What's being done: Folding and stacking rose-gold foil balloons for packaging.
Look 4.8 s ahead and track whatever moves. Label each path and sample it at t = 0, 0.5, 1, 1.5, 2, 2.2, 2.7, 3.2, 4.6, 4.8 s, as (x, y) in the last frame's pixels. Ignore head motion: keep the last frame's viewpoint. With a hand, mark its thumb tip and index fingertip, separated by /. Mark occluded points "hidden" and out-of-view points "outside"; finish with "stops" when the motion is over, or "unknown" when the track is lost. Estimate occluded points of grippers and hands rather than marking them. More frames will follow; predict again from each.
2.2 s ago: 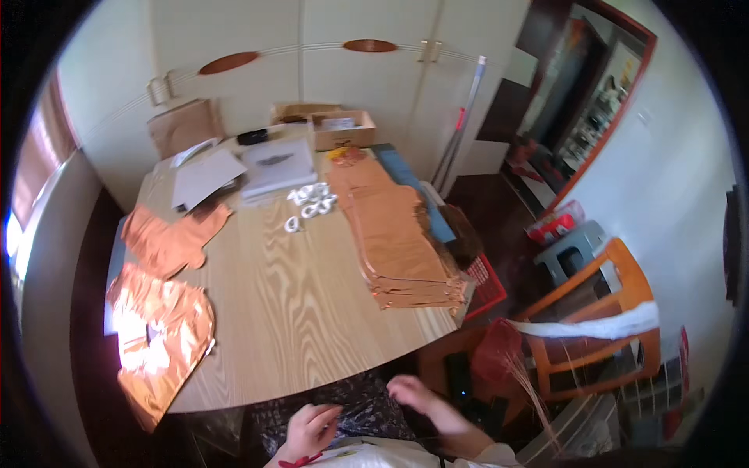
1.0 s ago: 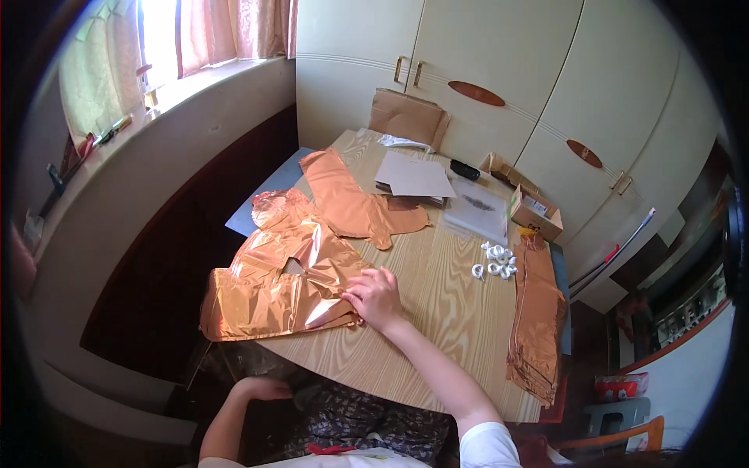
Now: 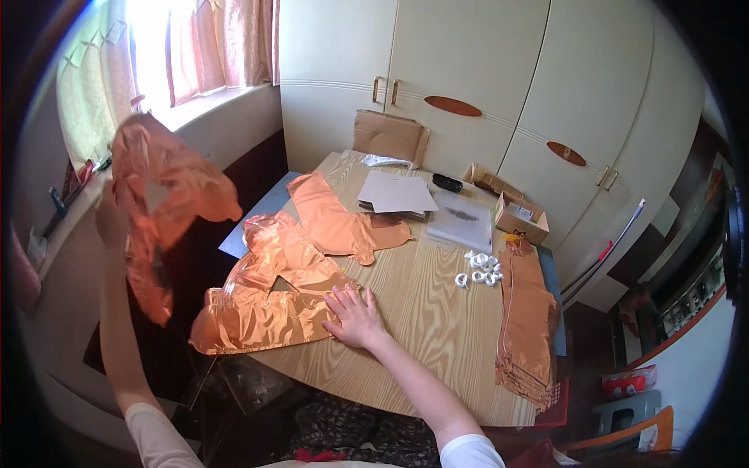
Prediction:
rose-gold foil letter A balloon: (158, 205) (273, 262) (413, 342) (355, 343) stops
wide rose-gold foil letter balloon: (525, 316) (525, 316) (525, 316) (525, 316) (531, 316) (530, 307) (539, 302) (493, 345) (427, 350) (427, 345)
left hand: (120, 182)/(116, 184) (332, 316)/(340, 294) (384, 366)/(402, 332) (396, 370)/(405, 335) (424, 364)/(433, 329) (454, 365)/(463, 335) (505, 378)/(513, 355) (458, 310)/(439, 285) (406, 327)/(401, 295) (406, 340)/(405, 304)

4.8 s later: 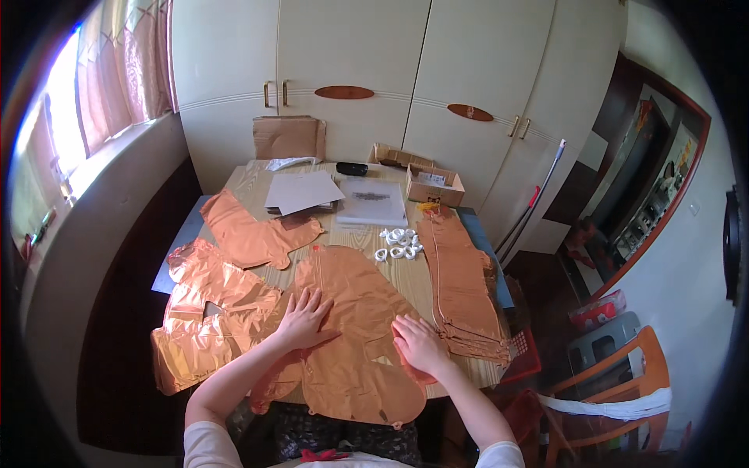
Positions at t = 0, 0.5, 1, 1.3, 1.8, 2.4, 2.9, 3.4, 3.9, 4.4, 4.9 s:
wide rose-gold foil letter balloon: (357, 333) (357, 309) stops
rose-gold foil L-shaped balloon: (252, 234) (252, 234) (252, 234) (252, 234) (252, 234) (246, 232) (247, 231) (248, 233) (247, 232) (251, 215) (238, 184)
left hand: (338, 334)/(328, 299) (355, 314)/(344, 282) (362, 317)/(350, 284) (304, 287)/(300, 258) (234, 269)/(235, 259) (238, 265)/(238, 261) (241, 257)/(243, 253) (239, 253)/(237, 251) (237, 255)/(236, 251) (240, 262)/(238, 262) (261, 250)/(252, 227)
right hand: (395, 340)/(396, 323) (394, 347)/(402, 315) (393, 364)/(393, 336) (367, 330)/(365, 303) (258, 267)/(262, 264) (257, 249)/(262, 249) (261, 247)/(265, 245) (260, 251)/(262, 250) (259, 248)/(264, 249) (277, 209)/(279, 209) (272, 170)/(268, 166)

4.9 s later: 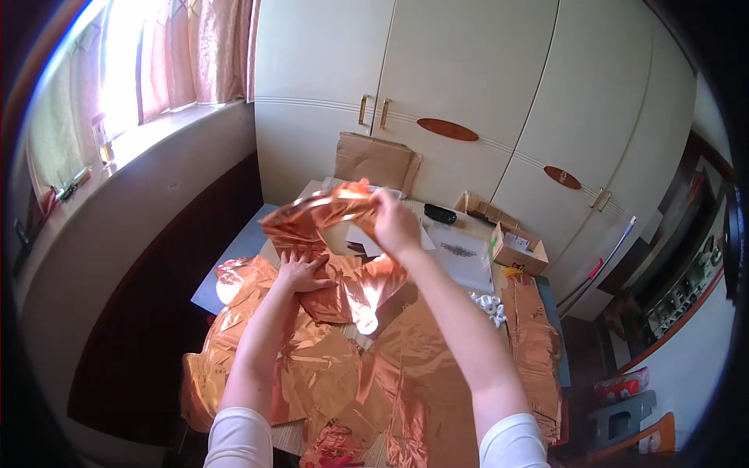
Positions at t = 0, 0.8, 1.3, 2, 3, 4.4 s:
rose-gold foil L-shaped balloon: (334, 213) (521, 392) (414, 426) (433, 398) (439, 415) (444, 415)
left hand: (334, 285)/(326, 256) (368, 314)/(368, 325) (403, 397)/(401, 364) (389, 391)/(398, 374) (412, 410)/(430, 378) (416, 414)/(430, 380)
right hand: (378, 207)/(373, 201) (491, 424)/(494, 419) outside (456, 322)/(449, 313) (461, 387)/(463, 370) (460, 370)/(473, 357)

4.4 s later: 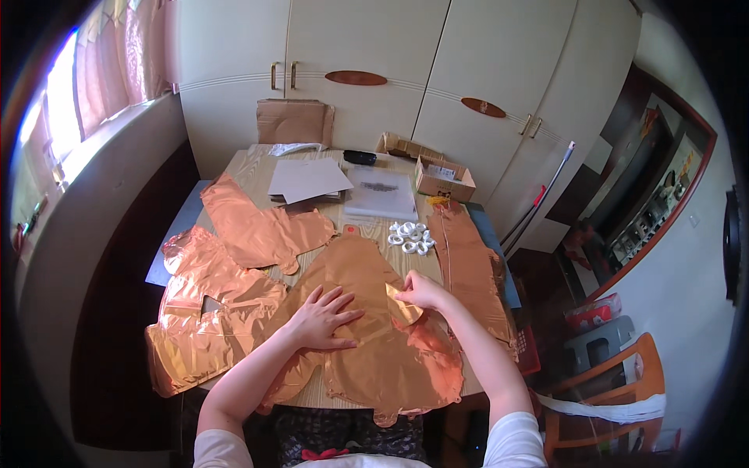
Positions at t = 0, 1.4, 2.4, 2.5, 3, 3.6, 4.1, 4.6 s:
left hand: (354, 345)/(361, 309) (355, 344)/(358, 310) (356, 343)/(363, 305) (356, 344)/(363, 308) (354, 343)/(361, 311) (353, 343)/(361, 311) (338, 322)/(341, 304) (368, 324)/(380, 307)
right hand: (394, 299)/(407, 285) (385, 320)/(378, 302) unknown

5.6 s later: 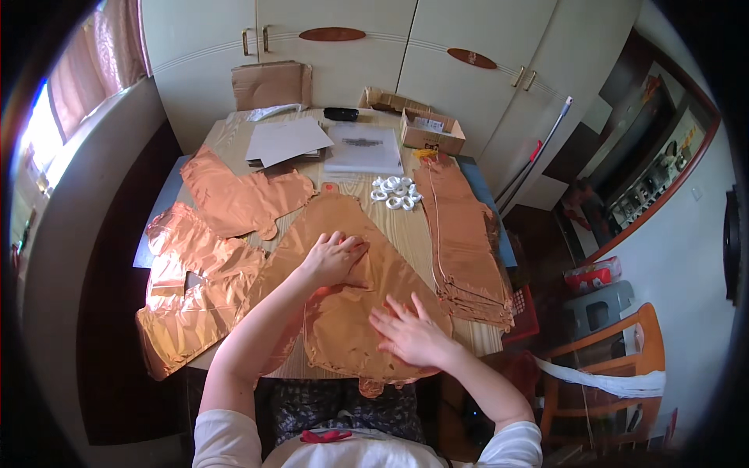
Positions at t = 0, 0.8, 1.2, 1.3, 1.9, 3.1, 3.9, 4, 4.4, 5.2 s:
rose-gold foil L-shaped balloon: (360, 316) (374, 316) (374, 320) (375, 320) (351, 321) (343, 330) stops
left hand: (363, 287)/(364, 243) (363, 280)/(361, 245) (356, 321)/(364, 281) (354, 329)/(364, 281) (343, 311)/(364, 282) (354, 331)/(365, 283) (350, 337)/(365, 283) stops
right hand: (379, 347)/(374, 315) (430, 375)/(430, 368) (423, 372)/(422, 376) (421, 370)/(422, 373) (352, 375)/(353, 368) (378, 358)/(380, 335) (376, 367)/(376, 332) (375, 369)/(376, 328) (378, 377)/(375, 314) (378, 351)/(379, 314)

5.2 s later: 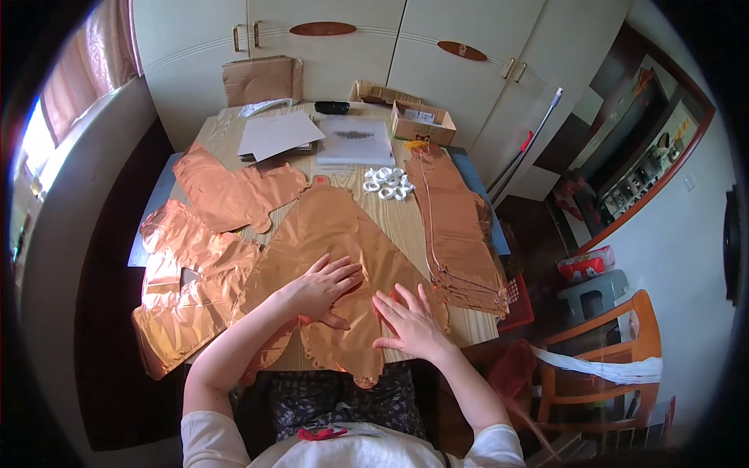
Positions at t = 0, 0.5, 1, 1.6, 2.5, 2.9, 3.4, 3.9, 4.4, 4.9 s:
rose-gold foil letter A balloon: (295, 269) (295, 269) (295, 269) (295, 269) (333, 287) (333, 285) (334, 284) (330, 284) stops
right hand: (375, 341)/(375, 304) (383, 363)/(377, 354) (393, 340)/(391, 316) (416, 336)/(420, 317) (376, 349)/(382, 341) (342, 359)/(344, 351) (375, 334)/(370, 321) (391, 325)/(381, 318) stops

